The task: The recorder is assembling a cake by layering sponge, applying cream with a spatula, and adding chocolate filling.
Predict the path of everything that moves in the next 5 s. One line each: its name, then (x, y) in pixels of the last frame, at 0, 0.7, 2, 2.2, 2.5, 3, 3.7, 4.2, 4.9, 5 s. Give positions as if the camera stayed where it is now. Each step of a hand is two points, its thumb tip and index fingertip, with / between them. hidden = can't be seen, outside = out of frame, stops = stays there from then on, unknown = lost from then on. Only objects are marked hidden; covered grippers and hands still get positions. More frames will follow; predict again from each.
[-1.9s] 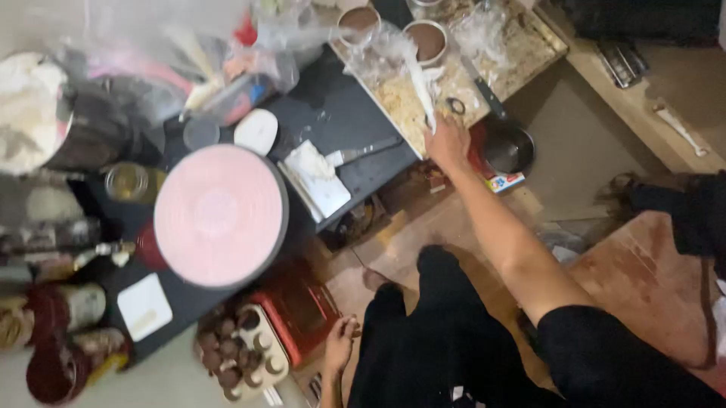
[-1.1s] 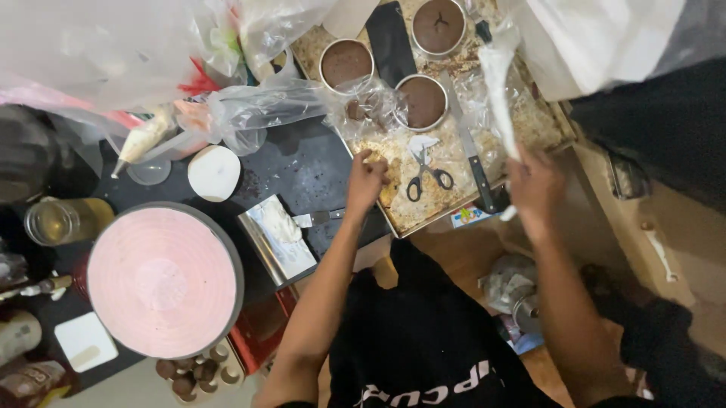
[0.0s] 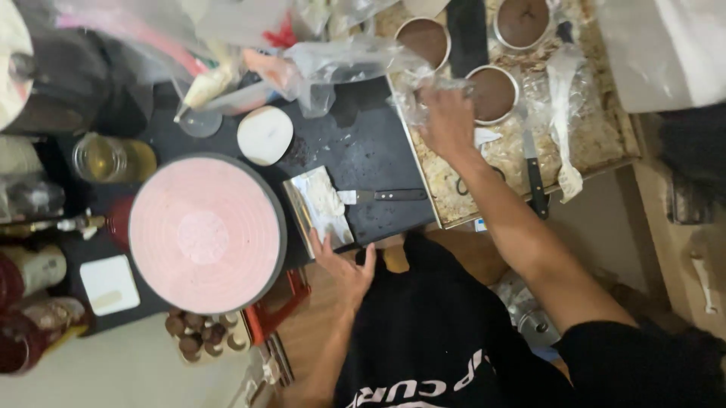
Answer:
crumpled clear plastic wrap: (429, 100) (452, 169) (476, 167) stops
round metal cake tin: (490, 94) (490, 94) (720, 157) (493, 157) (448, 173) (433, 175) (479, 103) (495, 94) stops
chocolate sponge with domed top: (491, 94) (491, 94) outside (480, 158) (448, 156) (406, 153) (364, 149) (356, 132) (354, 144) (353, 145)
black-handled serrated knife: (530, 153) (530, 153) (530, 153) (530, 153) (530, 153) (530, 153) (530, 153) (530, 153) (530, 153) (533, 131)
left hand: (370, 243)/(322, 231) (421, 126)/(420, 95) (393, 154)/(407, 106) (401, 163)/(439, 115) (375, 169)/(421, 127) (403, 162)/(433, 149) (389, 158)/(353, 131) (382, 148)/(342, 108) (383, 163)/(351, 116) (382, 162)/(351, 117)
right hand: (423, 122)/(435, 78) (479, 197)/(464, 185) (566, 156)/(534, 121) (523, 183)/(518, 130) (437, 204)/(463, 126) (413, 197)/(417, 141) (514, 73)/(479, 88) (528, 116)/(523, 109) (569, 138)/(571, 130) (536, 165)/(548, 152)

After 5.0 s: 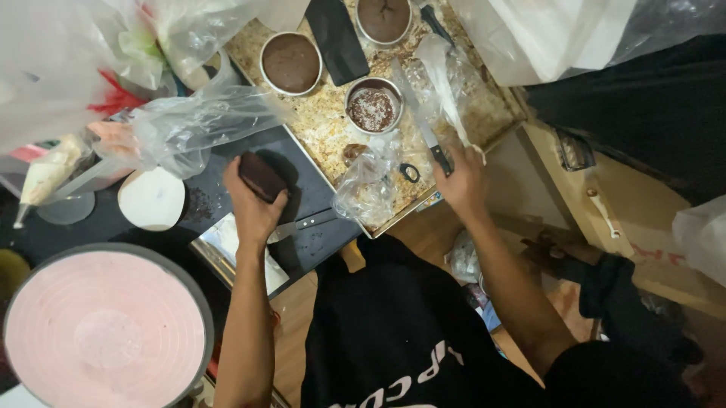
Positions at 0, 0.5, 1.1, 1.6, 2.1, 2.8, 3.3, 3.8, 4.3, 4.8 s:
chocolate sponge with domed top: (262, 177) (271, 163) (276, 163) (284, 163) (285, 164) (282, 167) (283, 170) (277, 169) (281, 165) (267, 180)
black-handled serrated knife: (425, 130) (427, 146) (270, 228) (284, 226) (281, 213) (272, 187) (300, 212) (313, 224) (445, 175) (421, 140)
left hand: (287, 193)/(237, 157) (270, 181)/(239, 151) (277, 181)/(249, 153) (280, 183)/(256, 156) (281, 184)/(259, 158) (287, 182)/(257, 154) (284, 179)/(260, 156) (284, 180)/(244, 152) (305, 177)/(253, 146) (293, 194)/(247, 184)
right hand: (439, 161)/(446, 146) (456, 199)/(460, 182) (347, 254)/(342, 233) (347, 257)/(343, 235) (331, 242)/(331, 221) (312, 222)/(314, 204) (331, 248)/(332, 230) (362, 278)/(359, 260) (463, 239)/(470, 219) (416, 181)/(432, 153)

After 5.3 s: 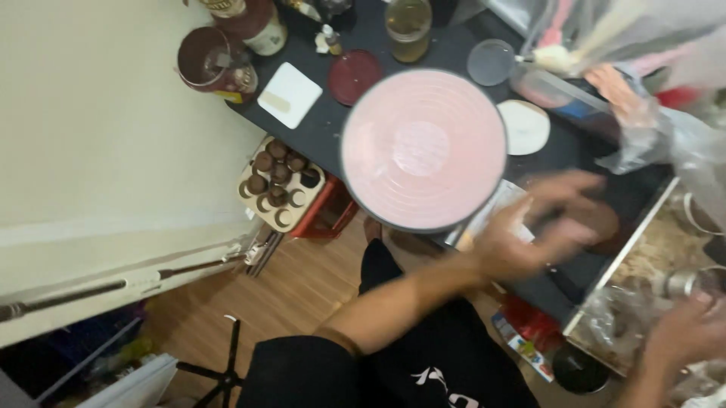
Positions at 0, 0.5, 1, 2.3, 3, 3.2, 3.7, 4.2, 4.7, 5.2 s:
black-handled serrated knife: (687, 327) (707, 334) outside stops
white square cake board: (289, 95) (292, 79) (382, 96) (461, 137) stops
metal bench scraper with cream: (490, 218) (490, 218) (490, 218) (508, 219) (575, 244) (527, 194) (463, 192) (393, 174) (397, 150) (400, 155)
black-handled offset spatula: (521, 231) (521, 231) (521, 231) (521, 231) (563, 230) (576, 230) (559, 219) (527, 183) (516, 174) (510, 192)
left hand: (581, 240)/(570, 205) (301, 113)/(264, 64) (389, 140)/(362, 74) (479, 236)/(462, 214) (539, 231)/(551, 220) (488, 187)/(500, 172) (427, 173)/(440, 172) (364, 156)/(389, 158) (367, 135)/(395, 129) (372, 141)/(399, 138)
right hand: (699, 295)/(708, 289) (454, 187)/(459, 170) (370, 163)/(363, 150) (503, 264)/(498, 266) (577, 283)/(583, 273) (577, 281)/(586, 272) (582, 268)/(589, 245) (560, 225)/(556, 216) (544, 212)/(547, 207) (526, 233)/(541, 227)

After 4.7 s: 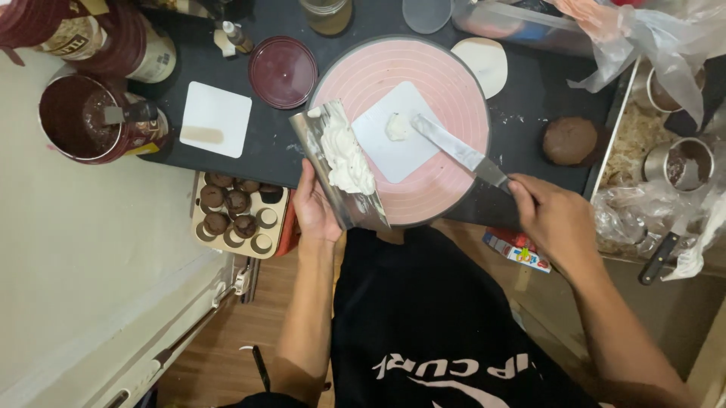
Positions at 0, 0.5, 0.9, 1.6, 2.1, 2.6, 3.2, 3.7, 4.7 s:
chocolate sponge with domed top: (569, 141) (569, 141) (569, 141) (569, 141) (569, 141) (569, 141) (561, 128) (439, 126) (399, 123)
metal bench scraper with cream: (341, 168) (347, 171) (355, 172) (385, 177) (397, 184) (354, 168) (308, 155) (320, 142) (336, 115)
black-handled offset spatula: (474, 161) (473, 181) (473, 159) (551, 181) (528, 169) (534, 177) (527, 169) stops
left hand: (303, 162)/(331, 144) (311, 165)/(338, 151) (317, 165)/(344, 150) (351, 158)/(374, 154) (362, 167)/(383, 166) (331, 168)/(359, 164) (287, 163)/(310, 147) (298, 149)/(306, 134) (306, 116)/(333, 101)
right hand: (510, 186)/(509, 177) (499, 210)/(509, 197) (485, 199)/(498, 185) (554, 222)/(555, 208) (520, 205)/(538, 189) (529, 212)/(549, 192) (540, 155)/(562, 96) (424, 163)/(438, 95) (386, 156)/(379, 107)

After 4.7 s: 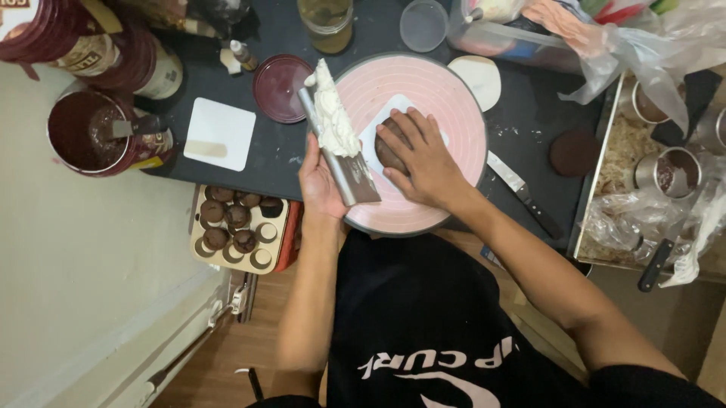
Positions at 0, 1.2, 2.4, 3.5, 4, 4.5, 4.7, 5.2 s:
metal bench scraper with cream: (339, 136) (363, 180) (358, 218) (386, 212) (353, 210) (368, 216) (368, 215) (383, 213)
black-handled offset spatula: (518, 187) (549, 176) (467, 177) (482, 198) (482, 180) (475, 191) (483, 182) (495, 190)
left hand: (309, 137)/(335, 123) (321, 174)/(338, 168) (323, 210)/(351, 195) (349, 210)/(362, 207) (313, 212)/(335, 198) (332, 215)/(357, 201) (332, 214)/(358, 202) (347, 211)/(363, 207)
right hand: (386, 175)/(380, 129) (559, 217)/(564, 203) (504, 200)/(496, 193) (531, 218)/(524, 200) (521, 208)/(513, 192) (513, 206)/(508, 200) (525, 203)/(522, 196) (545, 213)/(538, 196)

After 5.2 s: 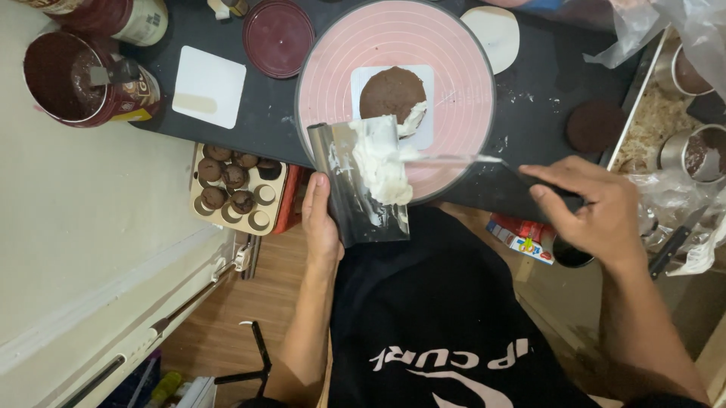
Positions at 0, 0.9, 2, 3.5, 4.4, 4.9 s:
metal bench scraper with cream: (361, 180) (338, 187) (350, 182) (339, 187) stops
black-handled offset spatula: (482, 160) (467, 156) (484, 135) (465, 163) (496, 143) (477, 151)
left hand: (321, 177)/(339, 173) (298, 186)/(325, 170) (309, 180)/(338, 167) (300, 186)/(329, 170) stops
right hand: (535, 188)/(529, 169) (505, 184)/(498, 169) (528, 155)/(525, 142) (500, 189)/(494, 171) (536, 168)/(534, 155) (513, 169)/(514, 155)

